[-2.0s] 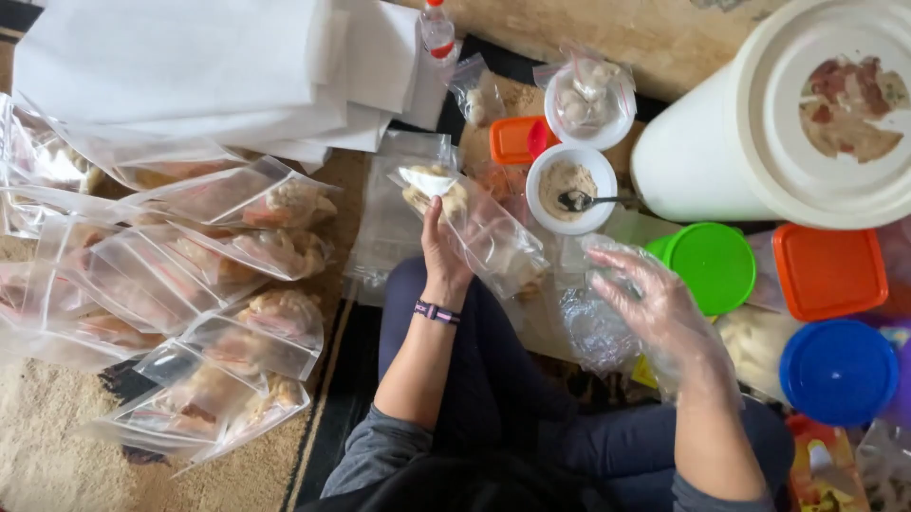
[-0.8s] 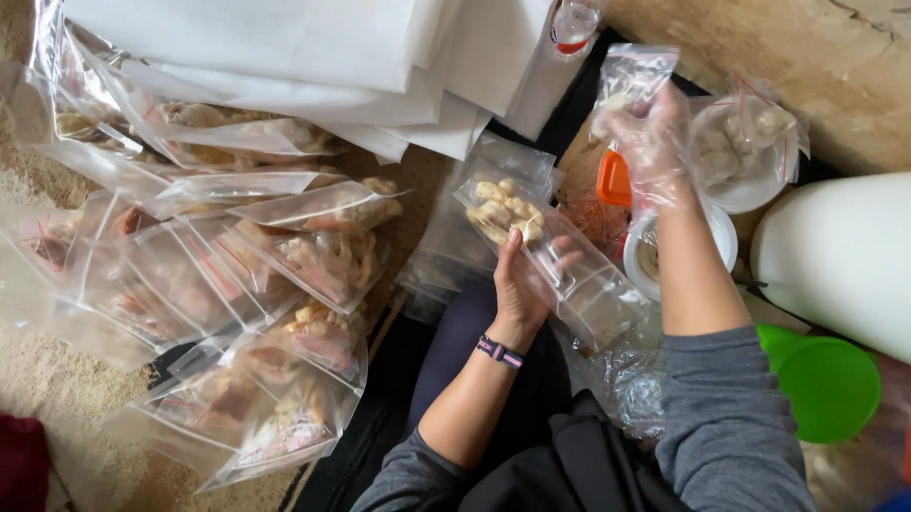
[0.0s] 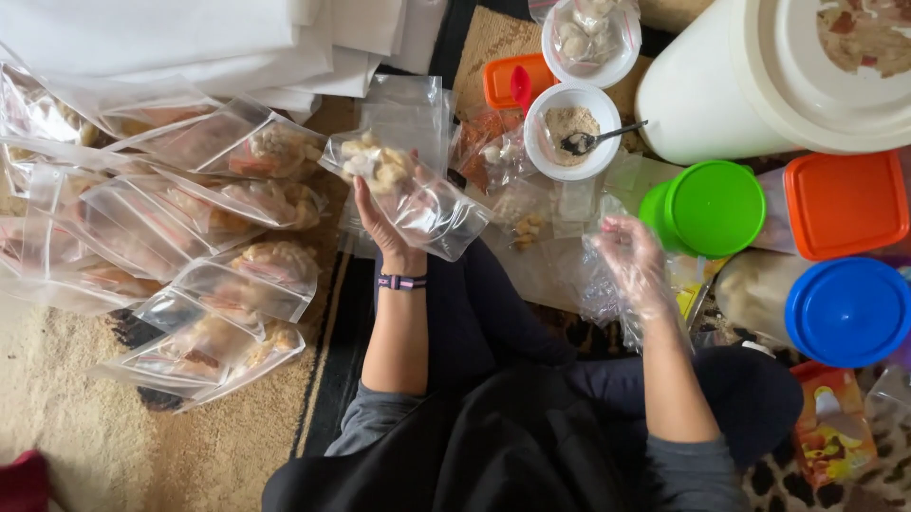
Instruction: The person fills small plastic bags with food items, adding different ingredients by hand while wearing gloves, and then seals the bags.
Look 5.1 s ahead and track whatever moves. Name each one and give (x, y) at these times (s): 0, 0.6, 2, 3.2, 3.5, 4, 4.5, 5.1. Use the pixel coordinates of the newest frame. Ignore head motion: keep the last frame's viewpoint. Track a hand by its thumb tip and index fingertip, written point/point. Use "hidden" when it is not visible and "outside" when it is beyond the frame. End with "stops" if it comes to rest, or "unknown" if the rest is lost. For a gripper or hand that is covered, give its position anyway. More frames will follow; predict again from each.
clear zip pouch with pale snack pieces: (406, 192) (414, 178) (571, 271) (602, 306) (591, 304) (548, 271) (427, 214) (439, 212)
small packet of white dumplings: (505, 151) (499, 144) (651, 373) (584, 288) (560, 276) (513, 244) hidden hidden
left hand: (352, 172)/(383, 150) (368, 160)/(406, 139) (578, 266)/(568, 246) (621, 302)/(585, 266) (602, 293)/(573, 271) (538, 248)/(544, 244) (396, 198)/(425, 174) (411, 196)/(439, 173)
right hand: (589, 242)/(608, 221) (530, 133)/(531, 113) (645, 386)/(662, 371) (546, 327)/(546, 285) (531, 312)/(536, 263) (562, 367)/(569, 314) (631, 320)/(628, 292) (524, 258)/(547, 201)

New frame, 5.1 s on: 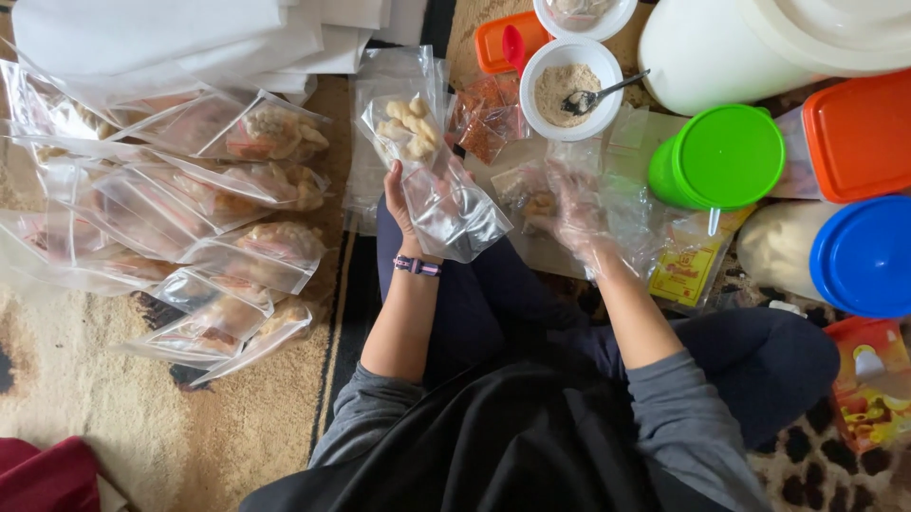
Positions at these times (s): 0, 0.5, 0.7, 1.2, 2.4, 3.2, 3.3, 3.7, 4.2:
clear zip pouch with pale snack pieces: (431, 175) (432, 175) (432, 176) (487, 203) (537, 222) (557, 232) stops
small packet of golden fried pieces: (538, 206) (529, 203) (527, 204) (602, 265) (610, 303) (582, 271) (581, 271) (587, 252) (565, 221)
left hand: (399, 159)/(430, 136) (400, 152)/(430, 137) (399, 154)/(428, 138) (450, 176)/(475, 155) (529, 218)/(544, 193) (560, 239)/(560, 211) (554, 232)/(553, 207) (563, 235)/(556, 204) (560, 248)/(556, 215)
right hand: (526, 222)/(546, 160) (530, 210)/(542, 169) (530, 216)/(541, 196) (619, 279)/(627, 264) (587, 324)/(606, 310) (565, 311)/(578, 305) (566, 309)/(579, 307) (569, 288)/(588, 272) (564, 279)/(564, 255)

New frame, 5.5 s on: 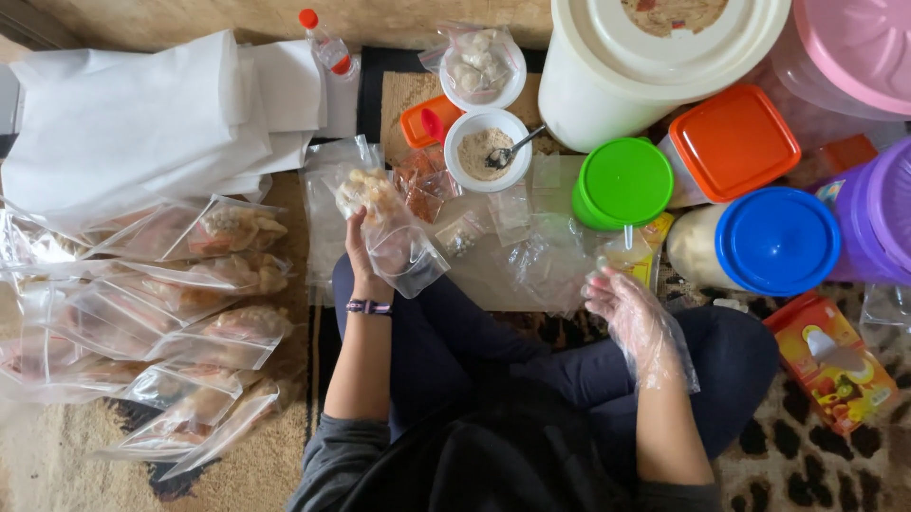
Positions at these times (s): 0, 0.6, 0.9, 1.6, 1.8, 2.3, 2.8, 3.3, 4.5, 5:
clear zip pouch with pale snack pieces: (389, 228) (392, 233) (387, 248) (387, 259) (396, 251) (399, 234) (412, 222) (417, 218) (554, 251) (540, 261)
left hand: (362, 205)/(380, 201) (365, 214)/(390, 203) (358, 231)/(386, 215) (356, 246)/(384, 226) (362, 240)/(390, 222) (382, 222)/(405, 210) (389, 208)/(414, 199) (395, 200)/(418, 194) (553, 334)/(530, 287) (541, 301)/(511, 260)
right hand: (614, 283)/(600, 264) (628, 263)/(620, 252) (643, 267)/(635, 255) (648, 278)/(640, 265) (632, 331)/(614, 283) (587, 427)/(481, 398) (549, 270)/(532, 264) (544, 269)/(530, 262) (611, 263)/(580, 235) (557, 297)/(557, 249)

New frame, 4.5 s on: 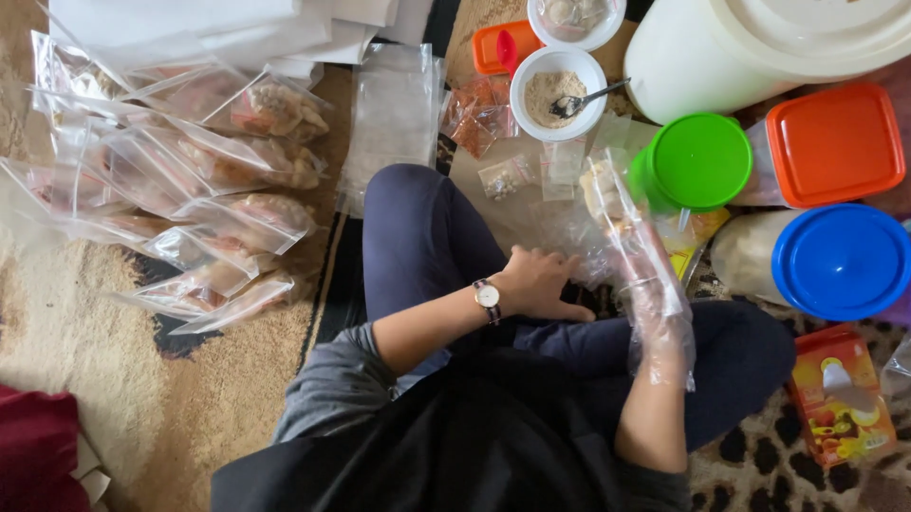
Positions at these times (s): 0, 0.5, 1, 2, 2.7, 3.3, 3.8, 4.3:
clear zip pouch with pale snack pieces: (626, 228) (601, 236) (539, 234) (440, 130) (441, 125) (444, 119) stops
left hand: (591, 313)/(576, 260) (589, 277)/(564, 227) (563, 243)/(557, 234) (430, 109)/(443, 118) (432, 104)/(442, 114) (432, 100)/(447, 112) stops
right hand: (685, 256)/(662, 217) (610, 277)/(623, 227) (532, 288)/(542, 258) (572, 249)/(576, 241) (512, 183)/(532, 149) (505, 199)/(511, 191) (517, 183)/(523, 174) (495, 195)/(512, 173)

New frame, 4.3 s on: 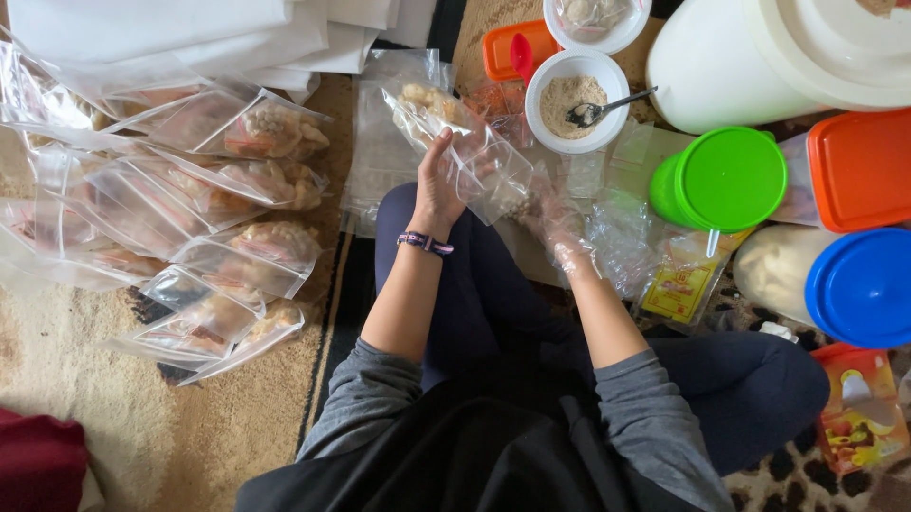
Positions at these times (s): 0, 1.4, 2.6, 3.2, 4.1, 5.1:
clear zip pouch with pale snack pieces: (458, 145) (448, 156) (510, 196) stops
small packet of tiny white pellets: (518, 201) (543, 234) (583, 268) (577, 262) (536, 261) (524, 231)
left hand: (446, 125)/(467, 136) (433, 142)/(465, 130) (504, 184)/(510, 176) (527, 195)/(513, 181) (530, 202)/(525, 189) (520, 188)/(513, 186)
right hand: (511, 217)/(528, 193) (536, 246)/(546, 229) (594, 298)/(603, 283) (573, 276)/(589, 262) (533, 277)/(533, 255) (514, 246)/(523, 215)

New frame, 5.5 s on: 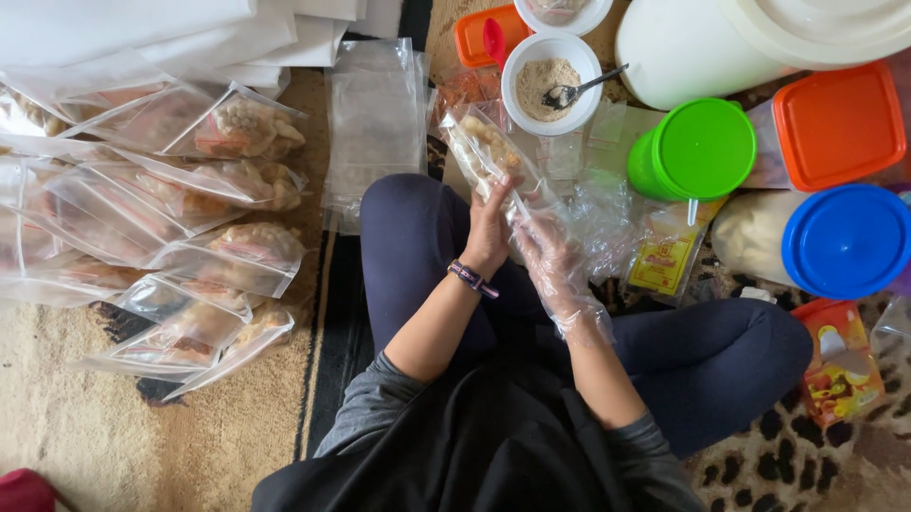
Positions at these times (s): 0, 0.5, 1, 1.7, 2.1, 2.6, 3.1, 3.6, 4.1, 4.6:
clear zip pouch with pale snack pieces: (501, 174) (504, 165) (499, 165) (436, 142) (434, 141) (430, 143) (454, 137) (472, 138) (453, 134) (443, 140)
small packet of tiny white pellets: (517, 206) (520, 187) hidden hidden hidden hidden hidden hidden hidden hidden
left hand: (507, 170)/(497, 168) (524, 176)/(508, 168) (513, 170)/(501, 165) (411, 117)/(448, 113) (407, 124)/(433, 118) (408, 121)/(435, 116) (457, 158)/(465, 127) (491, 166)/(468, 130) (459, 136)/(449, 129) (428, 127)/(447, 132)
right hand: (514, 230)/(518, 211) (520, 218)/(507, 186) (524, 222)/(531, 207) (594, 259)/(601, 241) (580, 244)/(584, 232) (561, 249)/(563, 239) (552, 251)/(554, 239) stops

